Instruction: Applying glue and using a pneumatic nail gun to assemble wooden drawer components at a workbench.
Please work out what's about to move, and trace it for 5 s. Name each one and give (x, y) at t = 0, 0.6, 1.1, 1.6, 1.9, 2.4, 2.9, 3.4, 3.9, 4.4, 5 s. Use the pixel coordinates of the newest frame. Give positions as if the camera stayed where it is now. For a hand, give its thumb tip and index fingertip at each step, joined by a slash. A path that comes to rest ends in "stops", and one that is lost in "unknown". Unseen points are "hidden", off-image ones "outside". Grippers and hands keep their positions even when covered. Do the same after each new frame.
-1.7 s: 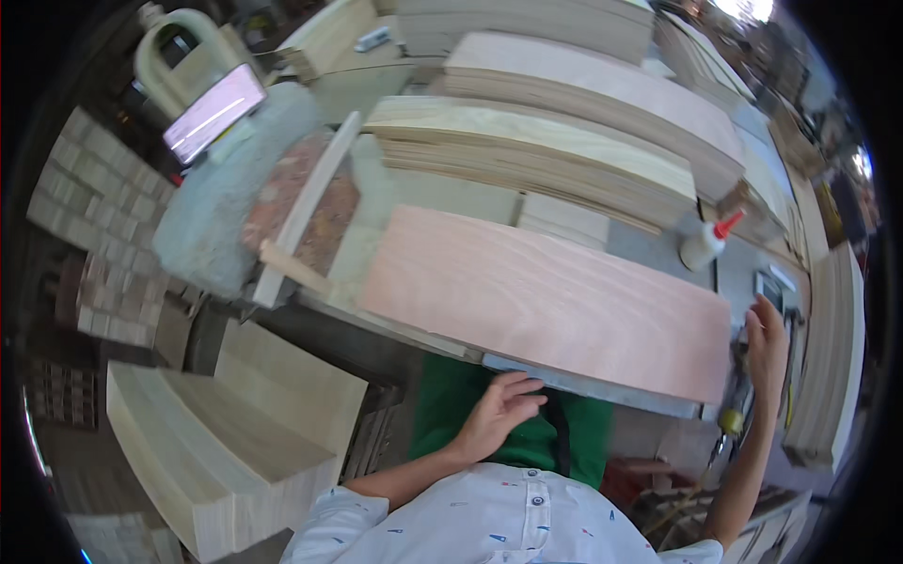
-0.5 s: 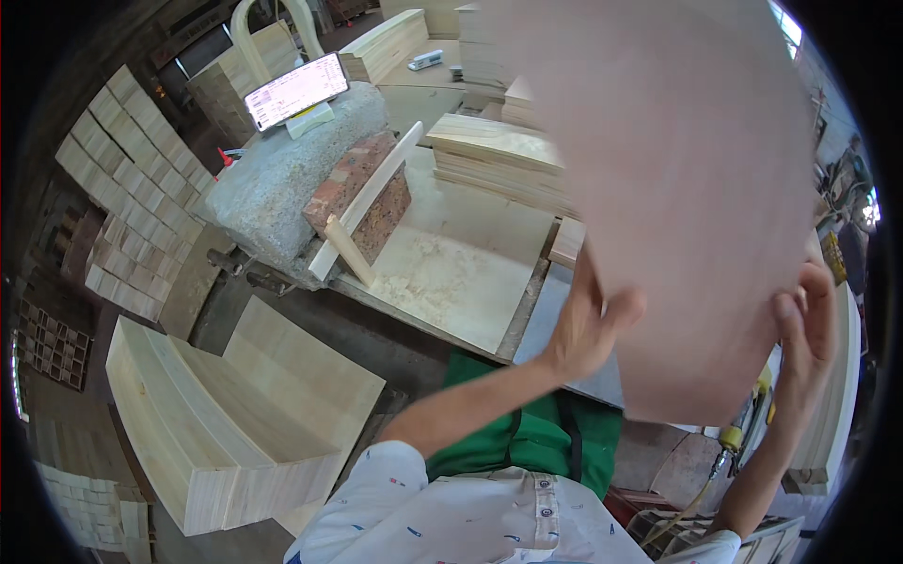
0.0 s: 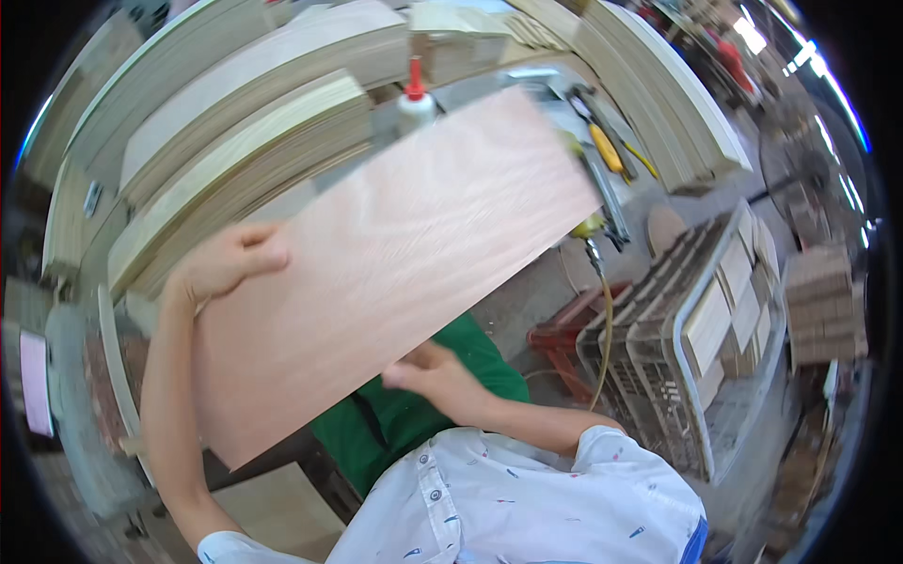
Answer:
wooden drawer with pinkish plywood bottom: (402, 261) (411, 257) (401, 260) (401, 254) (400, 254) (394, 252) (416, 252) (416, 250) (382, 255) (365, 259) (369, 258)
green pneumatic nail gun: (600, 197) (600, 197) (600, 197) (600, 197) (600, 197) (600, 197) (600, 197) (566, 177) (595, 160) (627, 223) (616, 223)
left hand: (286, 259)/(294, 240) (213, 302)/(199, 272) (182, 405)/(180, 395) (188, 399)/(184, 392) (185, 400)/(180, 393) (185, 401)/(180, 394) (449, 276)/(457, 230) (505, 248)/(527, 222) (511, 247)/(532, 220) stops
right hand: (385, 370)/(379, 336) (457, 327)/(444, 335) (540, 211)/(538, 217) (538, 205)/(537, 210) (541, 204)/(541, 208) (538, 200)/(530, 197) (553, 210)/(546, 214) (562, 169)/(575, 171) (581, 171)/(589, 175) (628, 242)/(632, 242) (618, 246)/(627, 248)

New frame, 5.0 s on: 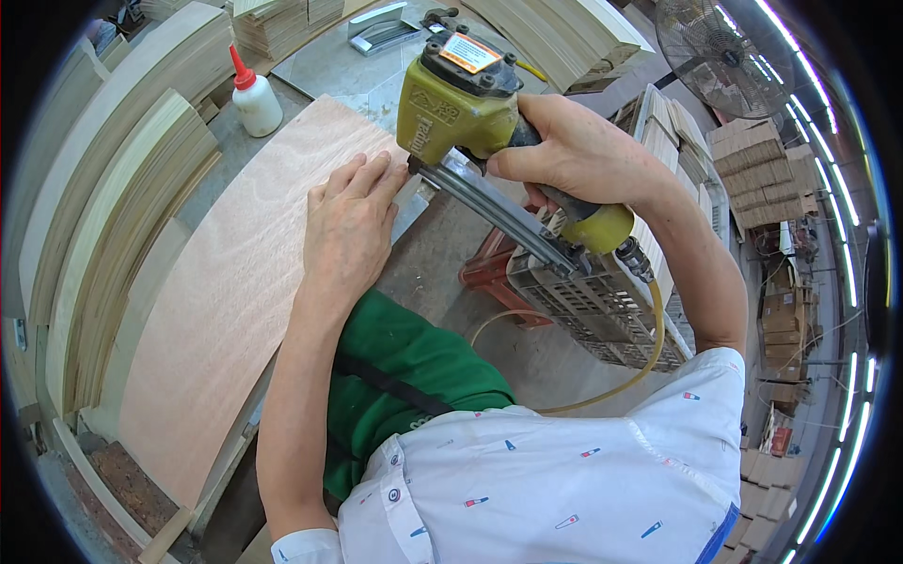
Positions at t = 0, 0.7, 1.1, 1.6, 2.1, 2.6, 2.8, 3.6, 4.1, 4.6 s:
wooden drawer with pinkish plywood bottom: (240, 279) (238, 287) (237, 285) (191, 370) (204, 358) (175, 369) (183, 366) (197, 353) (185, 355) (193, 353)
green pneumatic nail gun: (497, 138) (445, 86) (459, 80) (526, 113) (404, 129) (158, 444) (154, 485) (152, 515) (157, 525) (158, 506)
left hand: (390, 204)/(400, 168) (392, 207)/(405, 171) (394, 201)/(408, 164) (234, 436)/(190, 421) (219, 473)/(180, 465) (186, 469)/(182, 458) (186, 462)/(182, 455) (178, 460)/(159, 429) stops
right hand: (505, 164)/(520, 163) (444, 103)/(454, 104) (456, 96)/(466, 92) (527, 117)/(523, 105) (415, 152)/(418, 124) (192, 462)/(183, 421) (188, 492)/(177, 451) (182, 517)/(170, 478) (187, 520)/(181, 490) (190, 504)/(173, 460)

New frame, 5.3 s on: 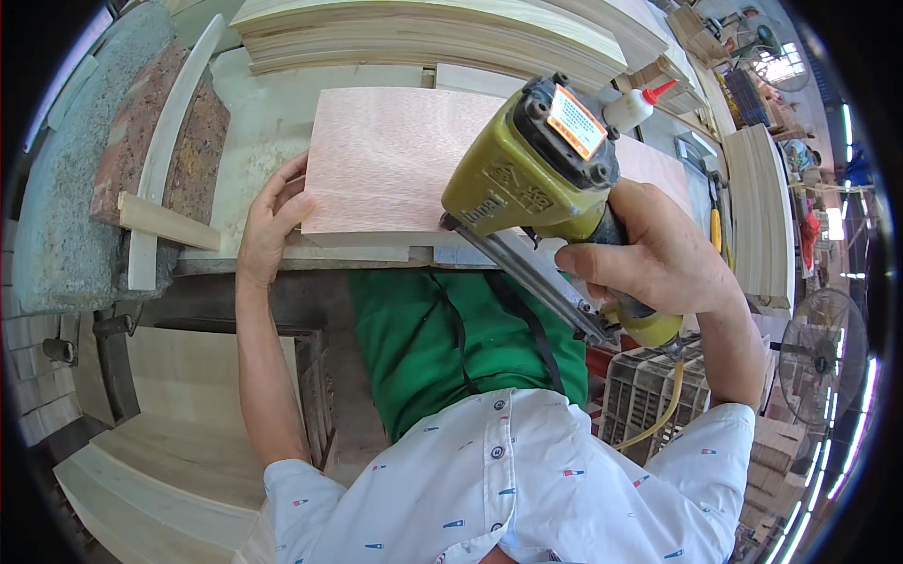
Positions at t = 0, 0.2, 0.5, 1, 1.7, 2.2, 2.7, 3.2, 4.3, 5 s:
wooden drawer with pinkish plywood bottom: (494, 166) (487, 167) (491, 170) (492, 177) (483, 178) (501, 187) (504, 182) (504, 183) (531, 190) (502, 179)
green pneumatic nail gun: (557, 197) (553, 199) (559, 202) (675, 248) (670, 249) (735, 275) (721, 277) (714, 272) (686, 222) (693, 215)
left hand: (313, 194)/(311, 155) (311, 195)/(309, 156) (311, 195)/(308, 156) (294, 196)/(289, 163) (285, 196)/(285, 163) (263, 201)/(266, 170) (262, 198)/(264, 169) (260, 199)/(264, 170) (437, 319)/(433, 288) (333, 269)/(285, 236)
right hand: (574, 261)/(564, 227) (570, 261)/(556, 220) (570, 263)/(571, 236) (679, 289)/(678, 276) (674, 289)/(677, 272) (735, 296)/(733, 289) (717, 300)/(716, 290) (708, 302)/(708, 292) (678, 232)/(693, 222) (696, 212)/(685, 205)

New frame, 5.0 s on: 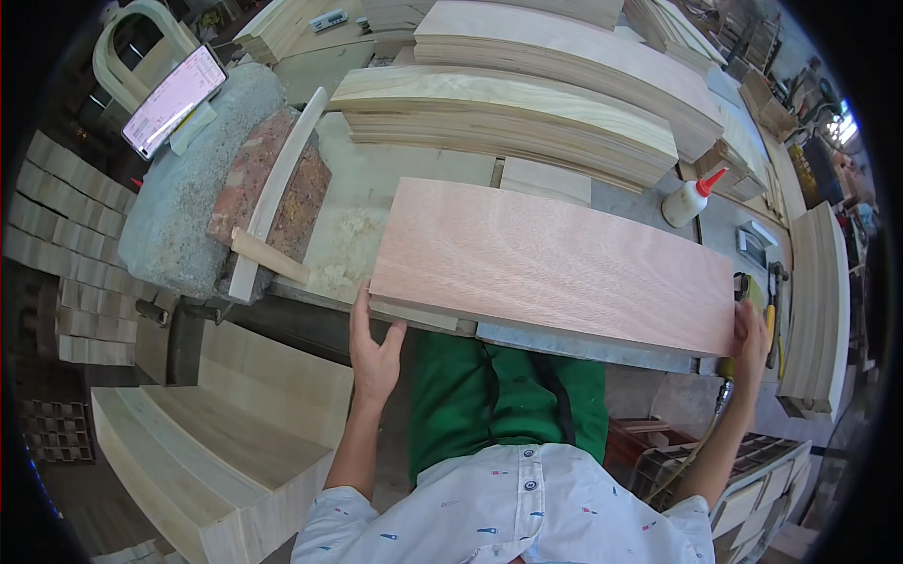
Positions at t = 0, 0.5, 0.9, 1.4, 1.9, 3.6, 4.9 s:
wooden drawer with pinkish plywood bottom: (557, 268) (565, 273) (553, 239) (595, 16) (146, 212) (151, 502) hidden
left hand: (397, 321)/(363, 285) (388, 316)/(364, 285) (300, 207)/(247, 132) unknown
right hand: (747, 310)/(740, 302) (706, 361)/(710, 338) (721, 350)/(748, 320) (670, 260)/(660, 245) (408, 331)/(379, 304) (432, 431)/(412, 424) (420, 417)/(410, 405)

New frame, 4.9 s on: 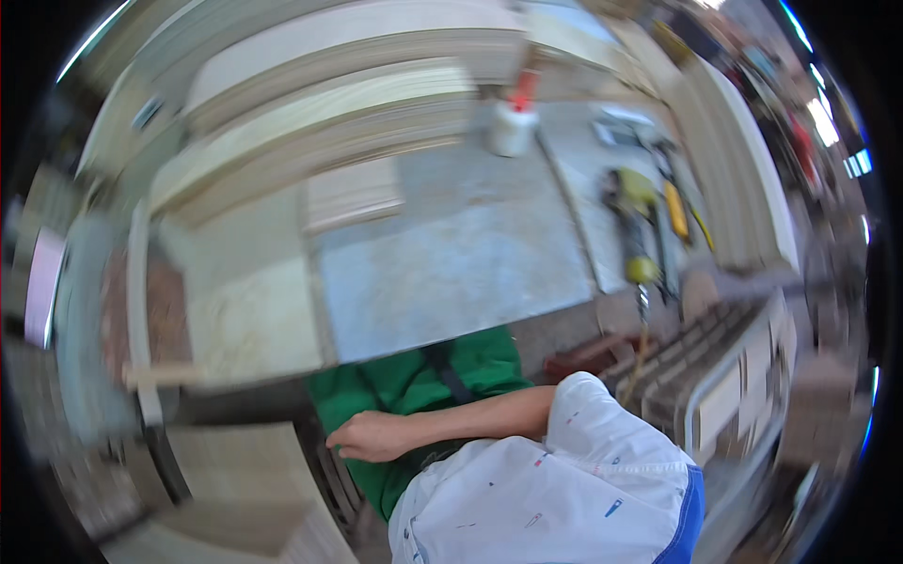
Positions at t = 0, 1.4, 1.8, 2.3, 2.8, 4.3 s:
long pale wooden board: (303, 110) (303, 110) (303, 110) (311, 114) (316, 115) (295, 225)
short wooden end piece: (353, 192) (353, 192) (353, 192) (353, 192) (341, 196) (522, 262)
left hand: (161, 563)/(141, 562) (348, 331)/(355, 316) (346, 204)/(343, 186) (290, 165)/(286, 113) (306, 136)/(311, 84) (298, 283)/(303, 205)
right hand: (344, 458)/(333, 450) (491, 283)/(483, 273) (484, 293)/(477, 282) (497, 290)/(491, 280) (364, 221)/(341, 177) (529, 311)/(525, 229)

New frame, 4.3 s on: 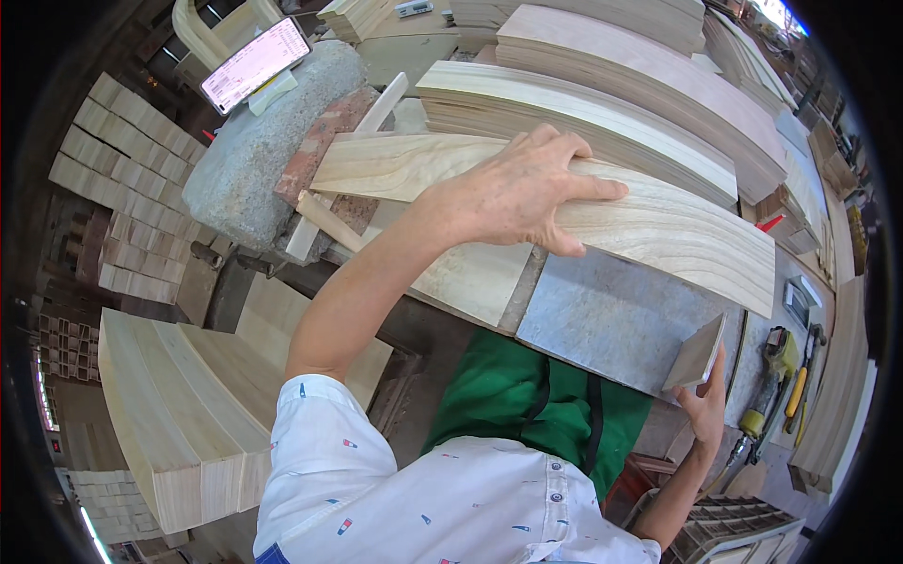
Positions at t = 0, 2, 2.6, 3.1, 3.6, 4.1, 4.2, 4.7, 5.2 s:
green pneumatic nail gun: (769, 378) (769, 378) (769, 378) (769, 378) (769, 378) (769, 378) (779, 373) (770, 371) (807, 396)
long pale wooden board: (564, 197) (640, 254) (684, 267) (680, 262) (669, 257) (639, 244) (639, 244) (655, 248) (603, 233)
short wooden end piece: (696, 354) (687, 306) (680, 317) (679, 315) (680, 320) (699, 339) stops
left hand: (569, 245)/(620, 194) (511, 272)/(586, 199) (690, 331)/(725, 324) (693, 328)/(718, 323) (697, 326)/(716, 320) (702, 327)/(723, 322) (701, 327)/(722, 322) (703, 320)/(723, 316) (706, 320)/(725, 316)
right hand: (676, 395)/(711, 331) (682, 346)/(710, 277) (678, 342)/(705, 278) (677, 342)/(701, 278) (686, 345)/(711, 286) (760, 356)/(775, 345) (764, 358)/(777, 349) (763, 367)/(784, 367) (804, 397)/(800, 407)

